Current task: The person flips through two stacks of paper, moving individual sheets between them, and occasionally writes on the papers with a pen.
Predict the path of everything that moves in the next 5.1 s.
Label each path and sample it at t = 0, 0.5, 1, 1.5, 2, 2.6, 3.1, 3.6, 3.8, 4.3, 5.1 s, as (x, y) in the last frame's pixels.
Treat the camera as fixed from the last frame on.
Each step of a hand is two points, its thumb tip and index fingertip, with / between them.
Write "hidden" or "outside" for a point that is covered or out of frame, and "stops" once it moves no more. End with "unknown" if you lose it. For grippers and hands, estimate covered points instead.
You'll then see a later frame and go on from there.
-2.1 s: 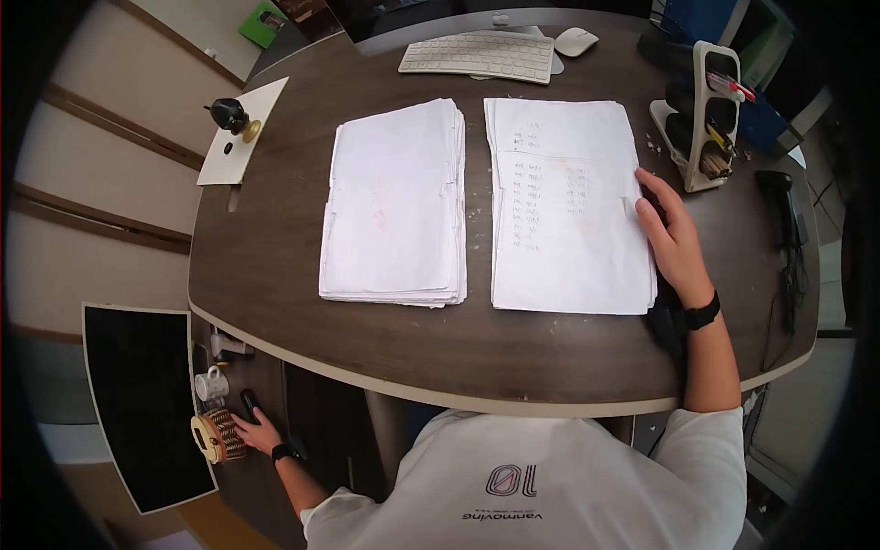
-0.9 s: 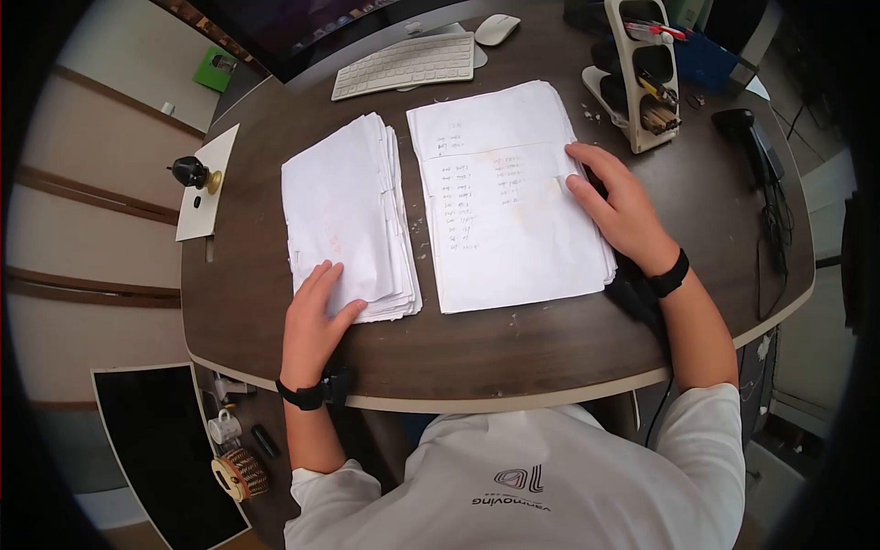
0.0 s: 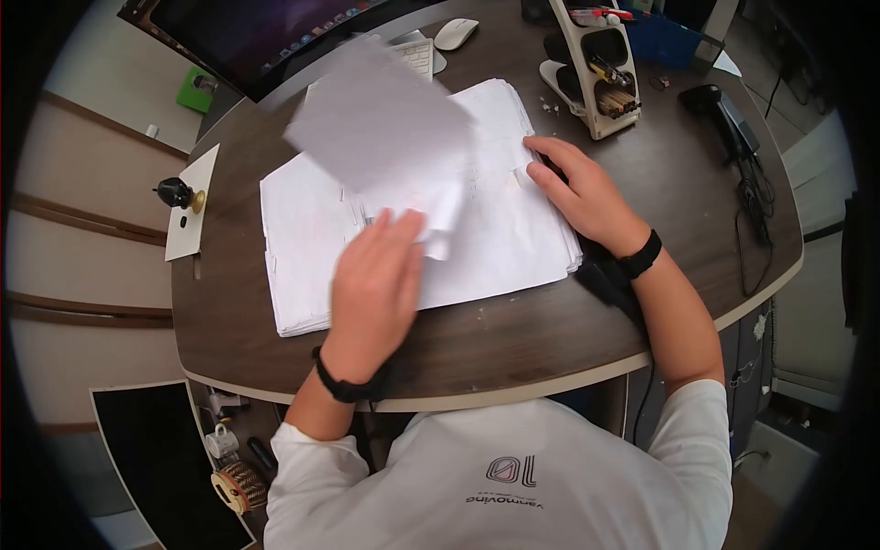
white sheet with faint pink marks: (389, 144) (461, 178) (462, 192) (462, 192) (462, 192) hidden hidden hidden hidden hidden hidden
creased white sheet with torn edges: (305, 241) (305, 241) (305, 241) (307, 227) (317, 181) (464, 161) (475, 180) stops
left hand: (410, 252)/(413, 221) (505, 282)/(488, 238) (423, 275)/(418, 232) (366, 277)/(335, 223) (306, 230)/(321, 220) (554, 229)/(507, 185) (376, 268)/(351, 210) (373, 252)/(340, 209) (368, 249)/(337, 212) (362, 263)/(344, 241) (353, 303)/(352, 240)
right hand: (532, 170)/(531, 143) (526, 188)/(525, 150) (525, 197)/(521, 152) (524, 194)/(520, 153) (526, 192)/(523, 153) (537, 189)/(526, 145) (539, 165)/(528, 145) (535, 169)/(530, 125) (534, 163)/(532, 126) (532, 164)/(528, 138) (531, 165)/(527, 139)

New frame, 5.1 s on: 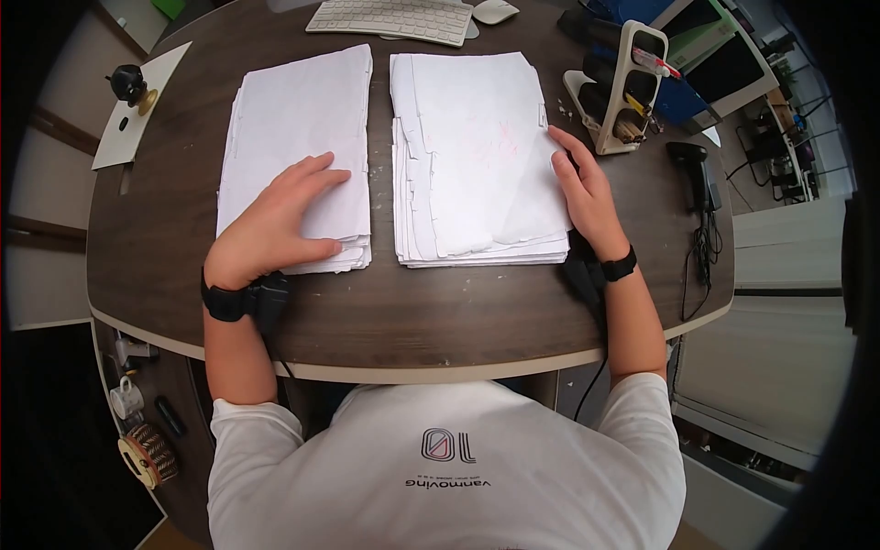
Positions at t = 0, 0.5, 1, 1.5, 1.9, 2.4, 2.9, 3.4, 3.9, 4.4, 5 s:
white sheet with printed underside: (298, 144) (304, 138) (296, 124) (473, 124) (477, 154) (477, 154) (477, 154) (477, 154) hidden hidden hidden
blank white sheet: hidden hidden (312, 148) (312, 148) (312, 148) (312, 148) (303, 131) (375, 95) (485, 126) (475, 155) (475, 155)
white sheet with large red grade mark: hidden hidden hidden hidden hidden hidden hidden (292, 146) (292, 146) (312, 150) (300, 150)
left hand: (327, 250)/(343, 176) (310, 210)/(316, 186) (268, 129)/(296, 133) (560, 205)/(560, 180) (489, 201)/(475, 129) (449, 205)/(439, 128) (344, 200)/(323, 149) (419, 191)/(422, 138) (547, 235)/(554, 161) (346, 248)/(324, 199) (312, 231)/(311, 204)
right hand: (554, 157)/(551, 132) (552, 159)/(550, 135) (556, 162)/(551, 137) (571, 158)/(555, 132) (568, 155)/(565, 127) (543, 176)/(570, 129) (547, 169)/(565, 130) (552, 167)/(562, 136) (563, 163)/(560, 140) (571, 155)/(562, 135) (569, 156)/(559, 136)

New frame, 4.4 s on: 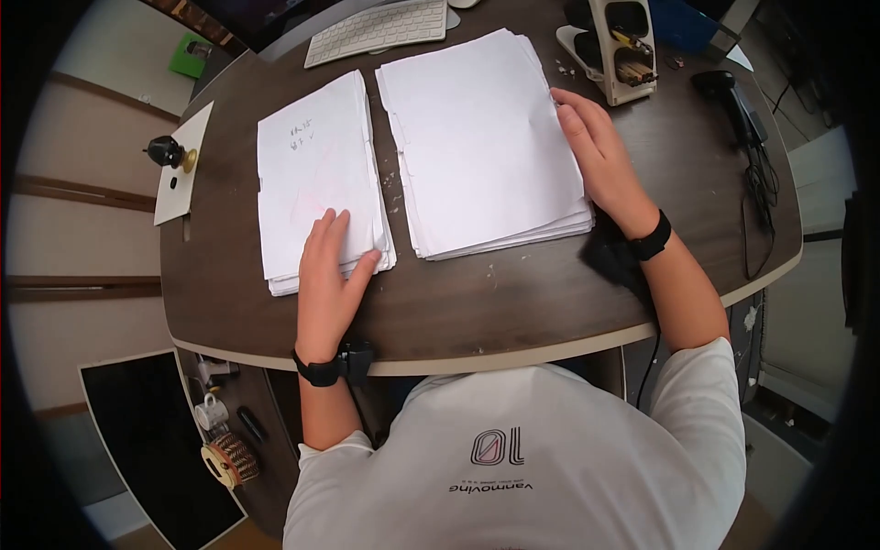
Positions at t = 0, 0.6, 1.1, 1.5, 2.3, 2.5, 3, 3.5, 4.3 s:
white sheet with large red grade mark: (318, 176) (314, 177) (314, 171) (335, 145) (468, 134) (477, 136) stops
white sheet with handwritten columns along one edge: hidden hidden (343, 160) (343, 160) (343, 160) (343, 160) (326, 174) (325, 168) (312, 170)
left hand: (369, 253)/(343, 214) (335, 244)/(334, 220) (295, 230)/(313, 248) (345, 214)/(349, 181) (569, 218)/(573, 172) (467, 201)/(463, 152) (371, 244)/(342, 204) (360, 238)/(344, 206) (320, 231)/(319, 218)

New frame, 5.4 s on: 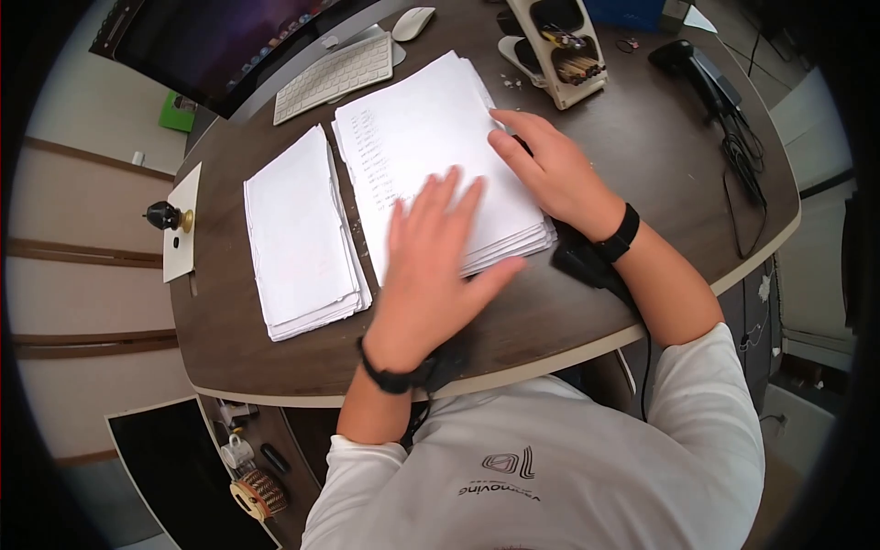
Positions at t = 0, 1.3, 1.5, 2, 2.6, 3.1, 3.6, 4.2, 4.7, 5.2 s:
white worksheet with pink highlights and pictures: (300, 227) (303, 234) (291, 229) (261, 252) (425, 139) (431, 168) stops
white sheet with red scribbles: hidden hidden hidden (296, 237) (296, 237) (296, 237) (296, 237) (289, 233) (290, 228) (277, 225)
left hand: (494, 258)/(466, 183) (361, 317)/(330, 272) (323, 306)/(316, 287) (241, 315)/(251, 291) (473, 229)/(474, 189) (399, 201)/(366, 168) (383, 197)/(357, 168) (341, 231)/(314, 224) (280, 244)/(280, 236) (291, 218)/(296, 215)
right hand: (497, 138)/(501, 117) (494, 145)/(498, 126) (493, 146)/(498, 126) (490, 150)/(496, 128) (492, 147)/(496, 125) (492, 148)/(499, 120) (479, 166)/(482, 124) (481, 162)/(483, 126) stops

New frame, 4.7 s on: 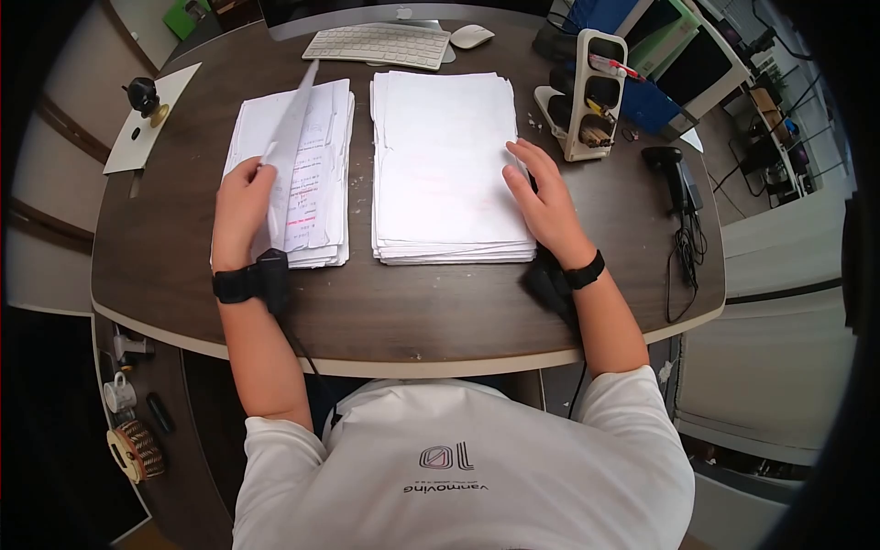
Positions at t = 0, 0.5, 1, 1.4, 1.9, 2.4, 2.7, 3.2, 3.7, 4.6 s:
white sheet with handwritten columns along one edge: (453, 163) (453, 163) (453, 163) (453, 163) (383, 161) (388, 162) (390, 167) (397, 173) (405, 152) hidden
white sheet with red scribbles: (285, 158) (299, 142) (465, 128) (461, 160) (456, 161) (460, 163) (461, 165) (462, 167) (491, 151) (459, 163)
left hand: (272, 168)/(269, 162) (324, 139)/(323, 141) (492, 142)/(469, 145) (411, 158)/(394, 130) (381, 175)/(367, 171) (384, 168)/(372, 170) (385, 168)/(376, 169) (388, 175)/(377, 178) (374, 170)/(369, 171) (345, 160)/(331, 151)
right hand: (506, 172)/(511, 148) (505, 175)/(509, 150) (510, 171)/(513, 148) (529, 156)/(530, 137) (508, 177)/(522, 143) (519, 171)/(526, 142) (514, 175)/(519, 147) (517, 176)/(521, 148) (543, 163)/(548, 135) (517, 174)/(520, 143)

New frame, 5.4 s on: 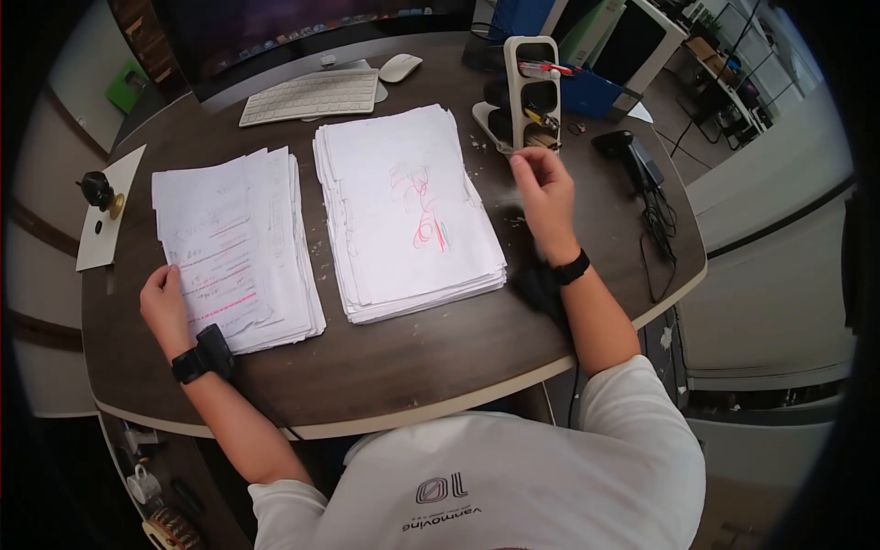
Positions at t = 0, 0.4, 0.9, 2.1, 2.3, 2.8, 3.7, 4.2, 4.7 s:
worksheet with pink lines and handwriting: (213, 247) (214, 256) (179, 223) (399, 215) (401, 212) (401, 212) (401, 212) hidden hidden
smooth blank white sheet: hidden (252, 216) (252, 216) (252, 216) (252, 216) (234, 246) (193, 233) (283, 193) (388, 208)
brown pen: hidden hidden hidden (539, 139) (581, 132) (514, 168) (394, 127) (420, 121) hidden
left hand: (172, 268)/(169, 267) (174, 271)/(170, 275) (144, 252)/(144, 248) (367, 244)/(356, 207) (274, 234)/(252, 207) (199, 264)/(169, 251) (171, 248)/(168, 243) (256, 226)/(263, 215) (330, 226)/(333, 224)
right hand: (510, 163)/(510, 156) (534, 153)/(533, 138) (532, 154)/(534, 137) (541, 146)/(540, 136) (585, 138)/(584, 129) (504, 170)/(507, 167) (372, 132)/(376, 139) (380, 131)/(377, 136) (403, 110)/(386, 106)

